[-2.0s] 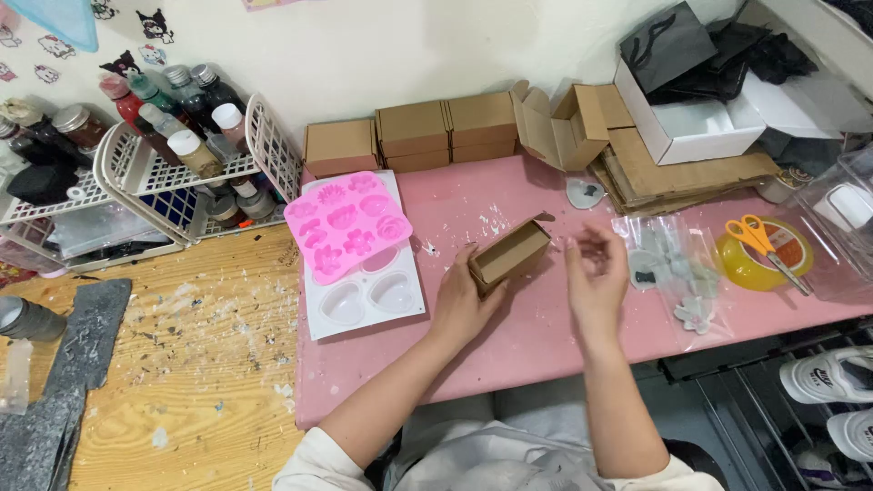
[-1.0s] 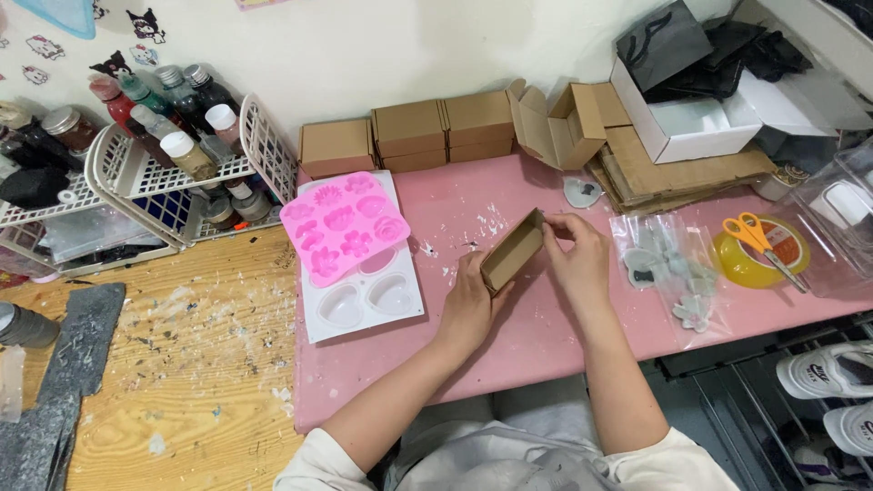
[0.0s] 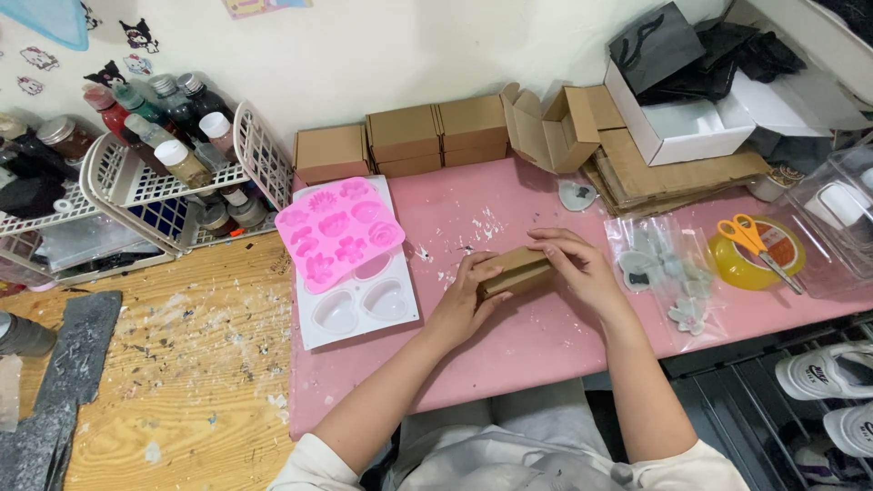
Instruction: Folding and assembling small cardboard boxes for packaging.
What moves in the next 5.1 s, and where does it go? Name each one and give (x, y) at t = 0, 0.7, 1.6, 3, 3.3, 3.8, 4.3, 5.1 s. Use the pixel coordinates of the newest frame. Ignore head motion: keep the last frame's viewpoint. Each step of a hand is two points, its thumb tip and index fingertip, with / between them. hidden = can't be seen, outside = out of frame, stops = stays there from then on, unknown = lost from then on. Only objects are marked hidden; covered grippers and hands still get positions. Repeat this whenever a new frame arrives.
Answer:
small brown cardboard box: (514, 271) (519, 283) (516, 270) (400, 103) stops
brown cardboard box with flap lid: (550, 130) (550, 130) (550, 130) (550, 130) (550, 130) (566, 136) (527, 206) (517, 241)
left hand: (507, 298)/(497, 267) (506, 310)/(486, 252) (504, 310)/(489, 239) (400, 223)/(382, 197) (411, 235)/(393, 206) (527, 258)/(503, 212) (503, 251)/(495, 206) (480, 227)/(483, 214)
right hand: (546, 248)/(532, 246) (547, 296)/(536, 263) (524, 305)/(525, 237) (398, 165)/(376, 127) (423, 173)/(419, 143) (522, 194)/(535, 156) (508, 282)/(498, 240) (676, 300)/(714, 290)

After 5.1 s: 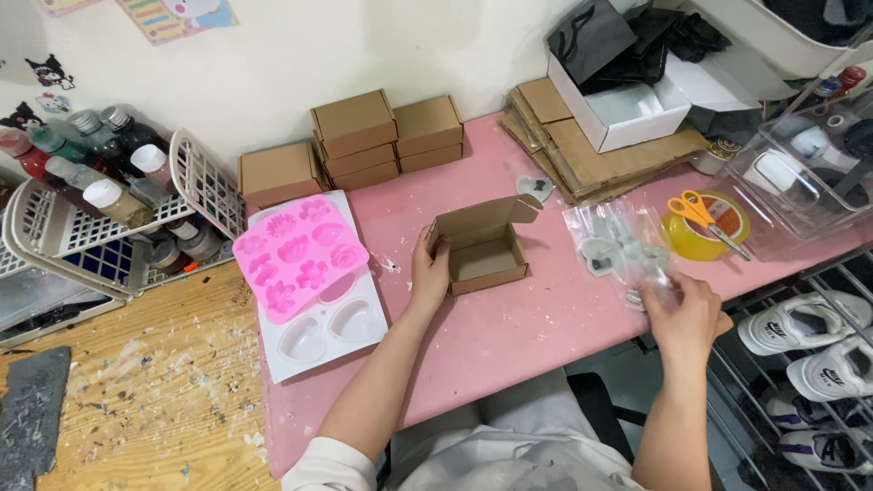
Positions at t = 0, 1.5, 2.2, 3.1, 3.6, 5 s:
brown cardboard box with flap lid: (484, 247) (473, 249) (484, 251) (478, 250) (480, 252) (466, 244)
clear bag of grey molded pieces: (651, 288) (469, 264) (481, 262) hidden hidden hidden
clear bag of grey molded pieces: (652, 256) (652, 256) (638, 256) (469, 265) (463, 268) (471, 274)
clear bag with grey heart piece: (597, 252) (597, 252) (597, 252) (597, 252) (597, 252) (562, 252)
left hand: (446, 238)/(448, 224) (439, 243)/(443, 230) (443, 244)/(446, 230) (445, 246)/(448, 231) (446, 243)/(448, 231) (450, 268)/(407, 222)
right hand: (642, 287)/(677, 273) (487, 288)/(489, 263) (621, 266)/(656, 236) (493, 268)/(487, 254) (487, 285)/(487, 261) (559, 283)/(571, 257)

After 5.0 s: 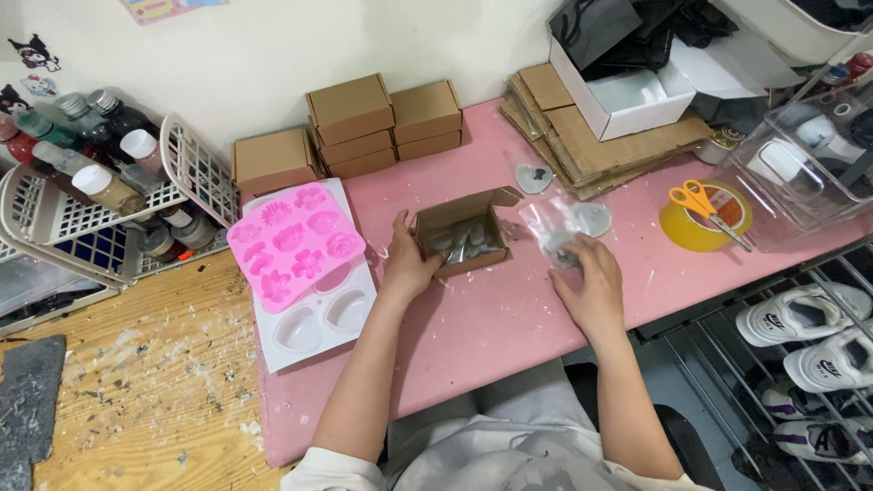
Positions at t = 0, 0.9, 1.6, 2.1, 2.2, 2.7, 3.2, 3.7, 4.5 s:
brown cardboard box with flap lid: (461, 233) (460, 235) (469, 248) (477, 252) (474, 254) (479, 255) (477, 260) (473, 261) (485, 281)
left hand: (444, 257)/(401, 210) (444, 257)/(395, 209) (450, 270)/(394, 224) (437, 263)/(425, 235) (434, 257)/(428, 237) (449, 268)/(425, 226) (454, 268)/(418, 238) (448, 292)/(424, 242) (455, 327)/(452, 280)
right hand: (554, 273)/(568, 247) (573, 255)/(581, 228) (554, 262)/(560, 239) (513, 236)/(519, 208) (513, 235)/(515, 219) (511, 249)/(510, 219) (514, 249)/(509, 225) (522, 269)/(512, 237) (530, 290)/(514, 256)

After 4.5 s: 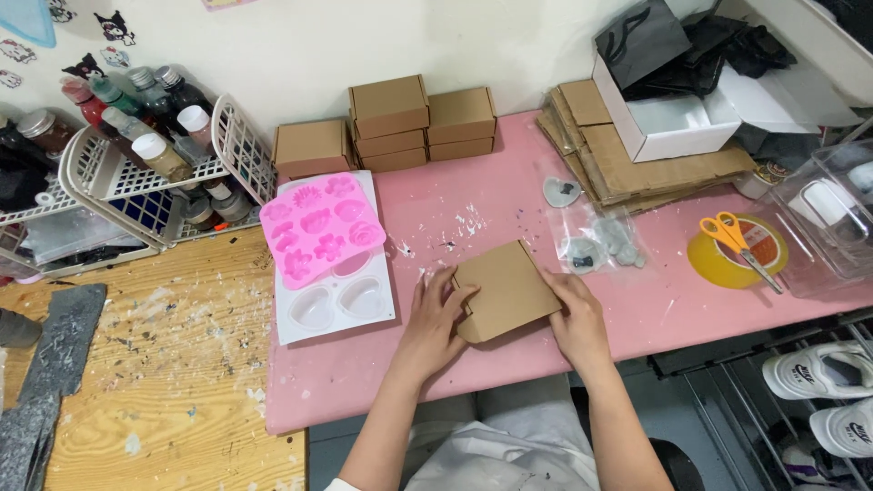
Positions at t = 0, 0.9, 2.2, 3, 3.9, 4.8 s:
brown cardboard box with flap lid: (505, 291) (501, 284) (492, 274) (491, 276) (496, 276) (501, 284)
left hand: (470, 332)/(472, 285) (480, 335)/(466, 276) (481, 325)/(458, 275) (482, 325)/(456, 273) (485, 326)/(454, 273) (488, 335)/(443, 267)
right hand: (549, 306)/(538, 269) (553, 267)/(549, 254) (474, 318)/(481, 308) (476, 322)/(482, 314) (478, 324)/(484, 318) (554, 289)/(552, 275)

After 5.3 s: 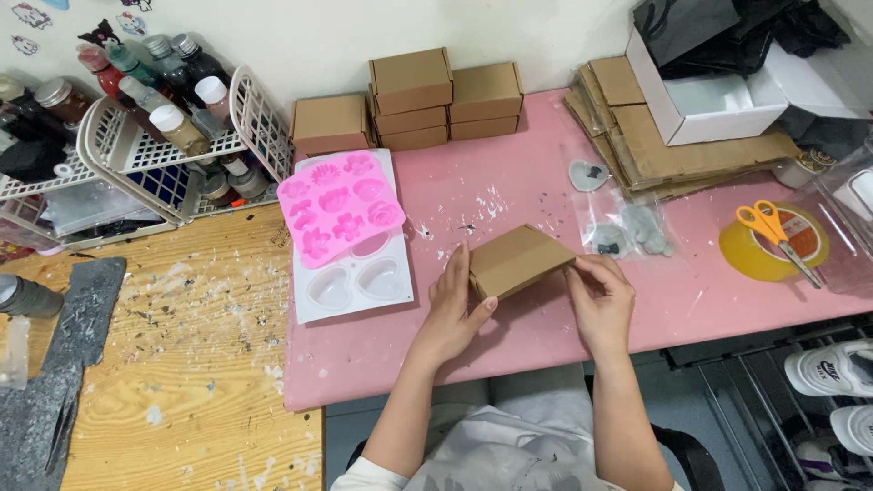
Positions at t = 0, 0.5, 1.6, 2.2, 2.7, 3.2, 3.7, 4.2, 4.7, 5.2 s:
small brown cardboard box: (411, 80) (411, 80) (411, 80) (411, 80) (411, 80) (411, 80) (411, 80) (411, 80) (411, 80) (426, 57)
brown cardboard box with flap lid: (520, 263) (518, 267) (518, 279) (520, 287) (522, 279) (556, 229) (508, 74) (497, 59) (502, 52) (510, 53)
small brown cardboard box: (411, 119) (411, 119) (411, 119) (411, 119) (411, 119) (411, 119) (411, 119) (411, 119) (411, 119) (424, 85)
small brown cardboard box: (413, 138) (413, 138) (413, 138) (413, 138) (413, 138) (413, 138) (413, 138) (413, 138) (413, 138) (434, 111)
left hand: (495, 302)/(460, 243) (496, 316)/(459, 244) (490, 326)/(469, 249) (496, 337)/(477, 252) (499, 329)/(476, 246) (519, 254)/(514, 193) (473, 207)/(455, 173) (437, 137)/(417, 82) (394, 127)/(382, 102) (416, 130)/(394, 121)
right hand: (568, 271)/(568, 259) (576, 265)/(571, 263) (559, 305)/(563, 242) (562, 321)/(559, 242) (554, 312)/(560, 239) (543, 266)/(587, 215) (511, 102)/(541, 49) (500, 94)/(538, 64) (491, 114)/(545, 67) (513, 94)/(578, 65)

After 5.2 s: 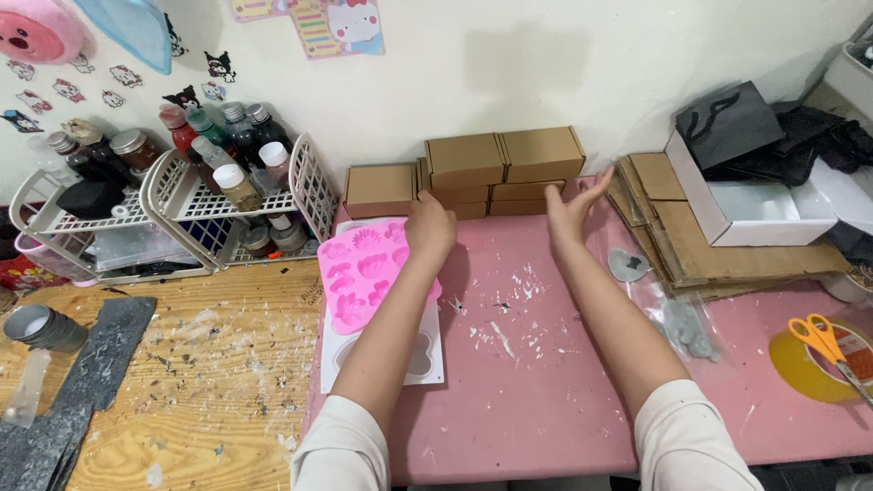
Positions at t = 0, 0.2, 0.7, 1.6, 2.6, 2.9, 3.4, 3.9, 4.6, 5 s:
small brown cardboard box: (464, 160) (459, 160) (463, 159) (468, 156) (510, 153) stops
brown cardboard box with flap lid: (542, 154) (535, 154) (537, 152) (546, 149) (590, 147) stops
small brown cardboard box: (379, 187) (379, 187) (379, 187) (379, 187) (379, 187) (379, 187) (380, 183) (415, 167) (498, 215) (579, 334)
small brown cardboard box: (461, 194) (461, 195) (465, 194) (470, 192) (509, 188) stops
small brown cardboard box: (524, 191) (530, 192) (538, 190) (544, 185) (584, 183) stops
small brown cardboard box: (467, 210) (469, 212) (473, 210) (473, 207) (515, 204) (511, 205) (505, 209) stops
small brown cardboard box: (518, 207) (522, 208) (526, 207) (537, 203) (560, 203) (558, 202) (579, 208) stops
left hand: (446, 213)/(426, 203) (456, 222)/(426, 209) (453, 215)/(426, 205) (443, 209)/(430, 191) (494, 202)/(462, 191) (489, 208)/(457, 189) (359, 192)/(342, 197) (391, 178)/(377, 189) (459, 232)/(454, 222) (560, 343)/(528, 286)
right hand: (542, 191)/(606, 171) (548, 187)/(581, 162) (550, 198)/(578, 174) (567, 195)/(575, 177) (570, 204)/(584, 196) (551, 209)/(559, 197) (422, 205)/(437, 184) (434, 182)/(461, 186) (530, 235)/(556, 213) (595, 346)/(628, 318)

